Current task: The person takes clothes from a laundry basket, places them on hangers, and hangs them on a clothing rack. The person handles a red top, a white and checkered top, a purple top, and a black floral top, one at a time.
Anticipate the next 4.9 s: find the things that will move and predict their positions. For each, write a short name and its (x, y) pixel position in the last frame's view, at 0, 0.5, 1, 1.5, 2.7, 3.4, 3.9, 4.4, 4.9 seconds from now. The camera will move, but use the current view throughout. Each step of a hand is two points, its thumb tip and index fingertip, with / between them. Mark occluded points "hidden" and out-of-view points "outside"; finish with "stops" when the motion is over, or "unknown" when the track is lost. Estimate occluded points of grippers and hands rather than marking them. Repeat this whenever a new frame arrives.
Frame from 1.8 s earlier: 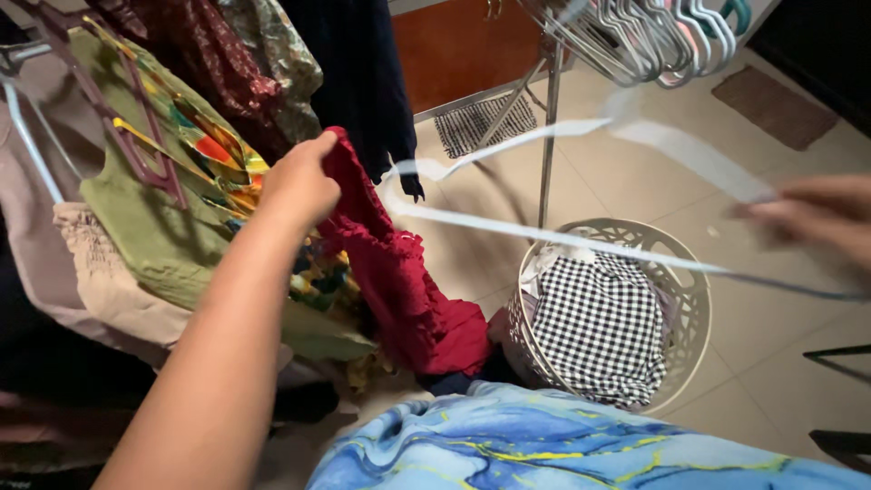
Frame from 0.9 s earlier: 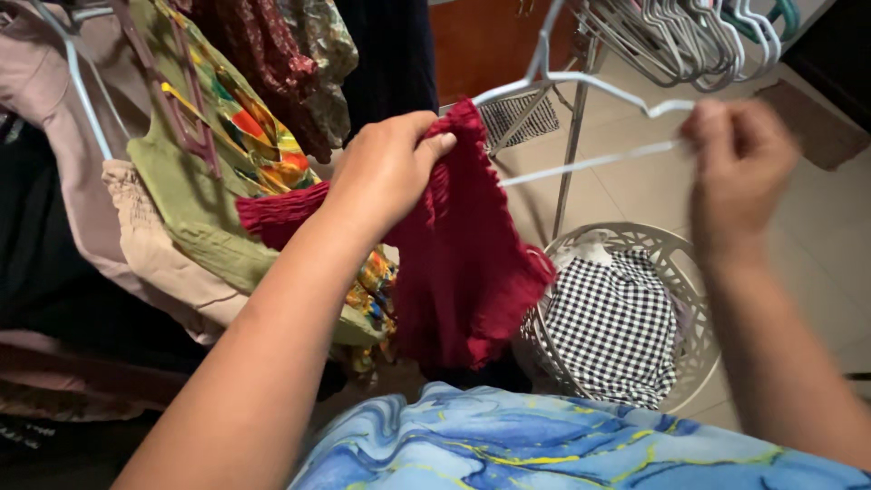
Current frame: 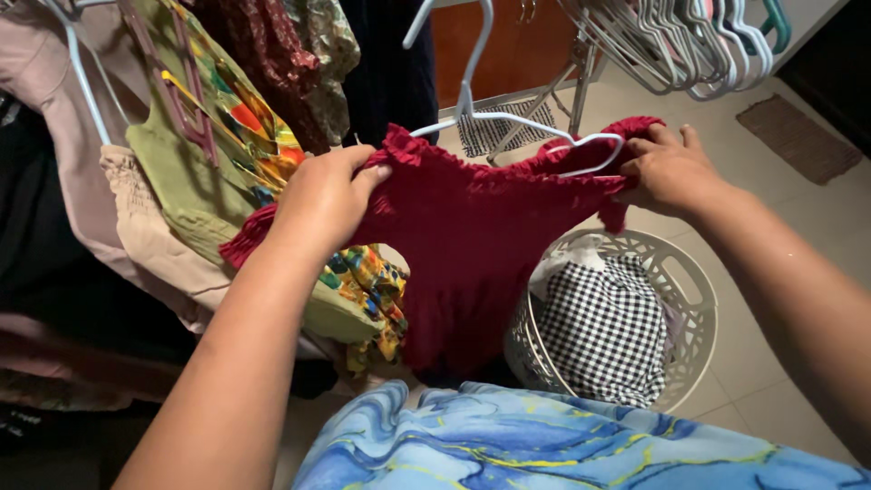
red smocked top: (463, 245) (470, 268) (462, 269) (462, 273) (481, 247) (591, 181) (540, 163) (478, 252) (425, 272)
light blue plastic hanger: (470, 122) (489, 129) (491, 121) (486, 133) (614, 96) (839, 98) (795, 84) (583, 112) (462, 81)
left hand: (385, 169)/(375, 153) (404, 158)/(402, 151) (404, 150)/(398, 136) (400, 166)/(396, 156) (322, 182)/(306, 165) (423, 247)/(421, 237) (342, 97)/(348, 88) (380, 326)/(359, 310) (381, 299)/(339, 266)
right hand: (621, 206)/(625, 179) (641, 145)/(633, 89) (608, 162)/(600, 162) (602, 179)/(595, 178) (703, 160)/(702, 160) outside/(865, 145) (826, 152)/(823, 149) (650, 203)/(641, 206) (547, 185)/(537, 176)

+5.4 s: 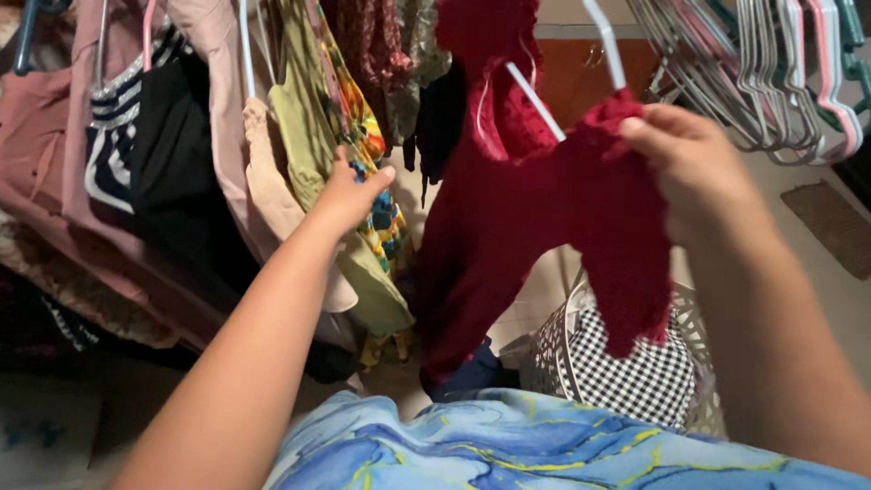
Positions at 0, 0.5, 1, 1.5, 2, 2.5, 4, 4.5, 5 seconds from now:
red smocked top: (524, 204) (462, 194) (431, 208) (432, 199) (374, 165) stops
light blue plastic hanger: (599, 34) (450, 8) (399, 19) (399, 11) (376, 5) stops
left hand: (392, 170)/(341, 146) (362, 79)/(300, 39) (366, 114)/(329, 60) (301, 104)/(280, 44) (179, 186)/(134, 155) (127, 201)/(115, 186) (329, 132)/(322, 63) (333, 108)/(342, 61) (491, 121)/(512, 92)
right hand: (628, 120)/(616, 119) (461, 61)/(450, 64) (409, 98)/(403, 102) (429, 111)/(434, 110) (395, 118)/(389, 114) (332, 193)/(317, 175) (354, 87)/(371, 76) (395, 106)/(378, 46) (573, 338)/(583, 334)

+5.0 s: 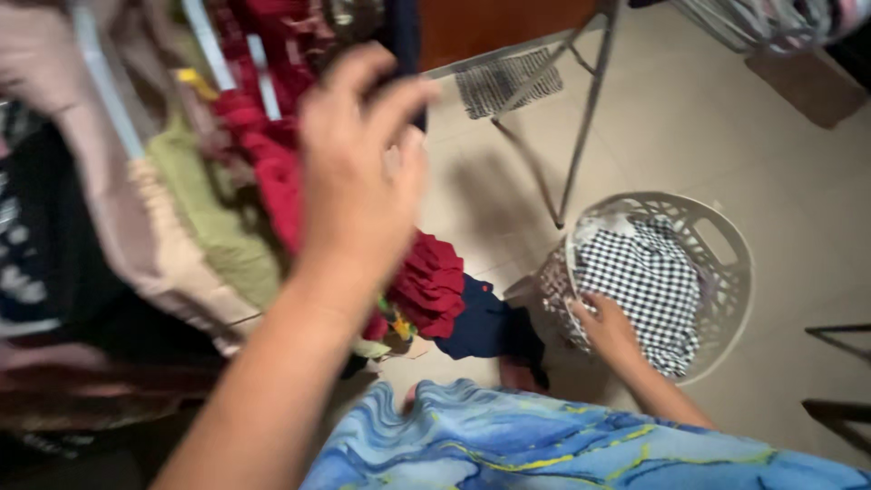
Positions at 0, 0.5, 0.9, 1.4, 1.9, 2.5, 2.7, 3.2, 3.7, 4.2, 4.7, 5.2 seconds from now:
white and checkered top: (640, 289) (640, 289) (640, 289) (640, 289) (669, 291) (767, 235) (802, 236) outside (822, 233) (739, 220) (733, 263) (566, 174)
left hand: (411, 145)/(424, 104) (606, 255)/(605, 217) (606, 253)/(605, 219) (602, 255)/(599, 225) (599, 267)/(592, 222) (606, 248)/(615, 250) (665, 231)/(678, 245) (612, 217)/(582, 214) (637, 191)/(677, 210) (413, 177)/(446, 168) (543, 235)/(506, 178) (474, 125)/(468, 119)
right hand: (570, 302)/(579, 292) (671, 356)/(673, 364) (668, 332)/(674, 336) (634, 323)/(643, 338) (636, 313)/(645, 320) (688, 268)/(662, 259) (686, 275)/(660, 281) (731, 240)/(696, 243) (739, 223)/(690, 216) outside/(862, 219) (683, 206)/(652, 209) (721, 45)/(689, 51)

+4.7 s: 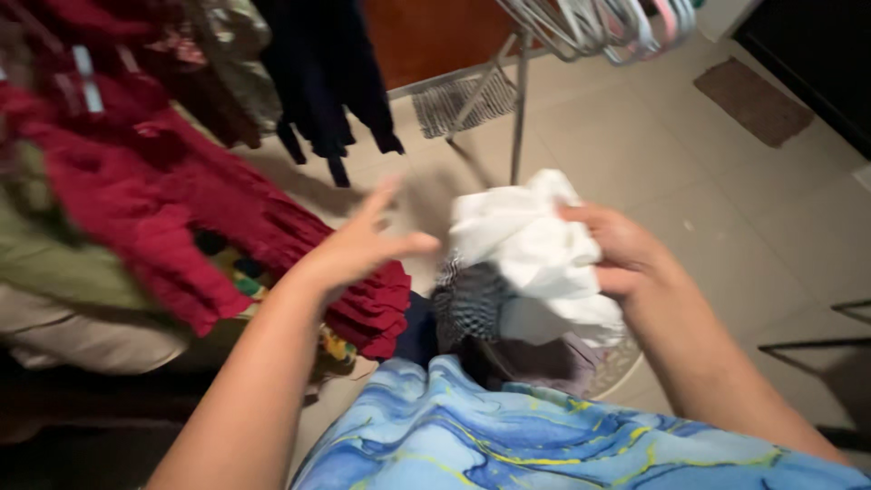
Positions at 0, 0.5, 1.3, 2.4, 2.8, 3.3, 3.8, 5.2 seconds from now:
white and checkered top: (517, 272) (386, 179) (429, 192) (426, 228) (405, 213) (386, 256) (459, 211) (426, 184)
left hand: (418, 243)/(392, 185) (309, 128)/(312, 122) (413, 180)/(400, 155) (238, 139)/(238, 147) (198, 93)/(192, 97) (366, 121)/(383, 133) (418, 212)/(416, 173) (249, 70)/(241, 110)
right hand: (565, 212)/(539, 215) (566, 50)/(542, 56) (485, 15)/(474, 25) (659, 128)/(635, 135) (660, 102)/(639, 110) (460, 199)/(448, 148) (552, 2)/outside (608, 23)/(593, 37)

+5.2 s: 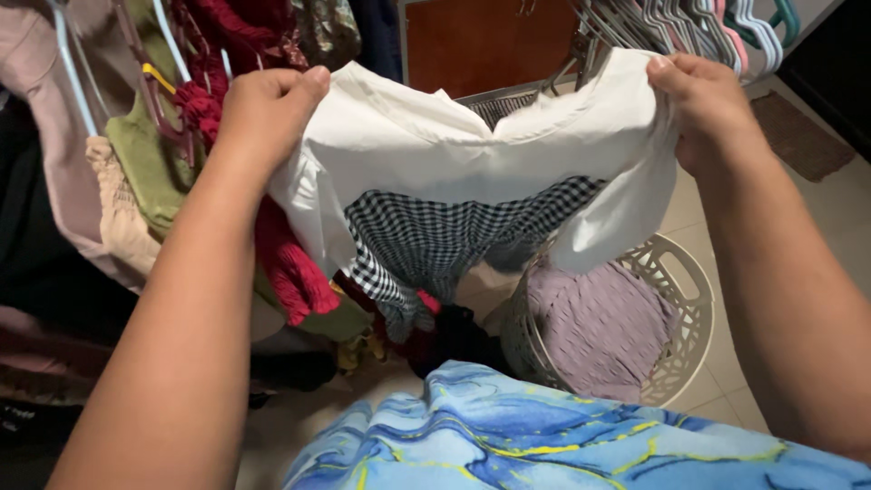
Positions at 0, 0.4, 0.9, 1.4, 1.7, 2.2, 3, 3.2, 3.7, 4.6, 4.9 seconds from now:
white and checkered top: (476, 191) (532, 220) (488, 263) (463, 265) (473, 279) (511, 240) (479, 249) (514, 251) (504, 230) (444, 252) (442, 251)
grey wire hanger: hidden hidden hidden hidden hidden hidden hidden hidden hidden (634, 47) (613, 38)
left hand: (324, 76)/(309, 111) (412, 210)/(408, 202) (465, 163)/(478, 154) (427, 194)/(443, 195) (369, 212)/(366, 207) (410, 190)/(436, 137) (376, 157)/(377, 106) (390, 189)/(420, 149) (388, 155)/(415, 124) (374, 182)/(372, 122) (370, 183)/(369, 125)
right hand: (653, 58)/(637, 70) (673, 62)/(635, 84) (630, 213)/(620, 181) (523, 302)/(536, 288) (567, 250)/(573, 250) (631, 190)/(643, 188) (620, 242)/(579, 220) (662, 206)/(629, 179) (663, 168)/(641, 154) (641, 48)/(658, 33) (650, 47)/(651, 39)

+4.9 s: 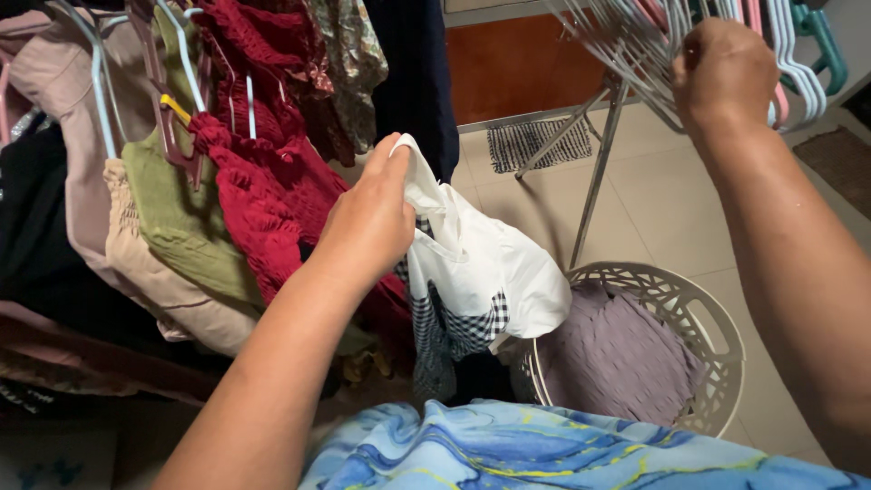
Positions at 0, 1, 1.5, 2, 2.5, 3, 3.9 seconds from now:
white and checkered top: (470, 272) (467, 277) (481, 289) (461, 257) (512, 263) (491, 265) (468, 230)
grey wire hanger: (653, 54) (616, 180) (534, 184) (549, 187) (682, 208) (606, 189) (533, 122)
left hand: (401, 203)/(401, 147) (396, 199)/(417, 152) (445, 200)/(458, 158) (530, 243)/(545, 186) (417, 212)/(409, 208) (522, 192)/(519, 173) (442, 132)/(443, 126)
right hand: (693, 64)/(695, 55) (771, 250)/(758, 247) (628, 255)/(619, 256) (552, 224)/(540, 224) (688, 213)/(666, 214) (617, 187)/(599, 187) (598, 285)/(600, 252)

